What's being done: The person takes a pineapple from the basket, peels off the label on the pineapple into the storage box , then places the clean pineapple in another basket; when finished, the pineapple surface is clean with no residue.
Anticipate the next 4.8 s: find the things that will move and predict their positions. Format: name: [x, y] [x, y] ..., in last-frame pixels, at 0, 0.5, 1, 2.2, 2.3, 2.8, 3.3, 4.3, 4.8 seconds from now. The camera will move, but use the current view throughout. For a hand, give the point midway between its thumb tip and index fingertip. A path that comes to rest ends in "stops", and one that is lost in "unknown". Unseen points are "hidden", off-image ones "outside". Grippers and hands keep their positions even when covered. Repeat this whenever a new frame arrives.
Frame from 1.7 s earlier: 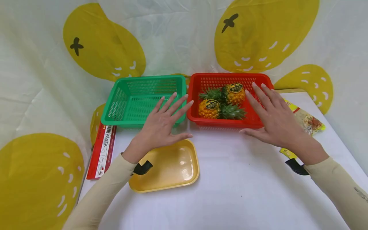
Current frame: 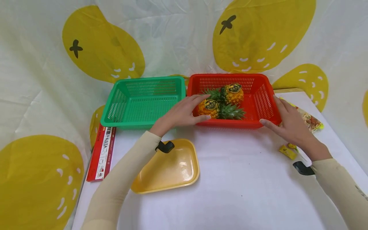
small pineapple: [217, 110] [217, 110] [217, 110] [218, 110] [218, 110] [218, 110] [218, 110] [220, 103] [228, 110]
round black and gold label: [211, 105] [211, 105] [211, 105] [211, 105] [211, 105] [211, 105] [211, 105] [209, 97] [216, 104]
left hand: [214, 106] [218, 102] [219, 104] [219, 108] [218, 109] [218, 109] [217, 110] [218, 103] [224, 110]

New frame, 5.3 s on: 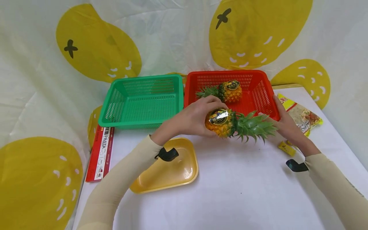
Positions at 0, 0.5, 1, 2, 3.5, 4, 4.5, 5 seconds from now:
small pineapple: [232, 124] [235, 141] [235, 148] stops
round black and gold label: [219, 117] [222, 133] [224, 141] [227, 145] stops
left hand: [227, 123] [229, 139] [230, 146] [232, 150] stops
right hand: [273, 105] [273, 105] [274, 104] [274, 105] [271, 108] [243, 146] [238, 152] [238, 153]

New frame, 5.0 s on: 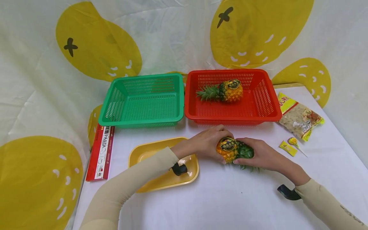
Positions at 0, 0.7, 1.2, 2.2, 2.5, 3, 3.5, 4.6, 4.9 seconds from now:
round black and gold label: [228, 144] [228, 144] [228, 144] [224, 145] [218, 142] [200, 144] [187, 149] [185, 167] [185, 165]
left hand: [234, 152] [235, 147] [234, 144] [225, 141] [219, 139] [203, 140] [189, 146] [188, 162] [187, 160]

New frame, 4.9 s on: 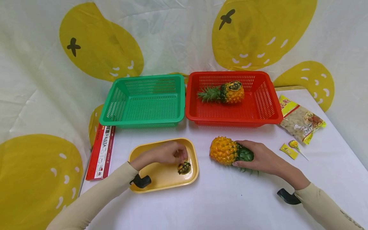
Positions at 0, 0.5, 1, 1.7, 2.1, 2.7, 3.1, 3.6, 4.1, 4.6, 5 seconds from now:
left hand: [187, 161] [196, 155] [217, 149] [234, 146] [239, 147] [239, 154] stops
right hand: [239, 154] [239, 154] [238, 154] [238, 154] [238, 154] [239, 154] [238, 154] [240, 152] [250, 145] [260, 131] [270, 116]

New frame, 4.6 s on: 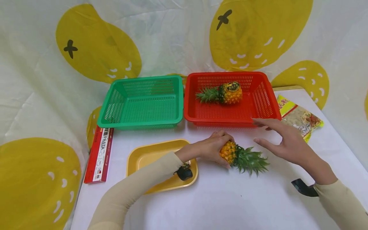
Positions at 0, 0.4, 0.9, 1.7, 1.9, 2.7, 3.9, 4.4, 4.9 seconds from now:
right hand: [259, 131] [268, 116] [275, 108] stops

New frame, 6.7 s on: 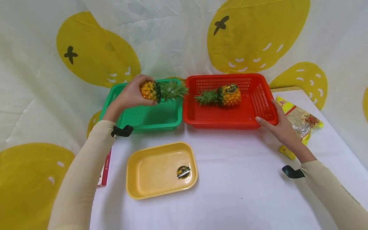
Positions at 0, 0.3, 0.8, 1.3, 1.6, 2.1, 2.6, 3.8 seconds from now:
small pineapple: [159, 91] [151, 92] [146, 93] [152, 96] [153, 96] [154, 98] [153, 99] [150, 100]
left hand: [158, 92] [152, 92] [146, 93] [152, 96] [153, 96] [154, 97] [153, 98] [195, 89]

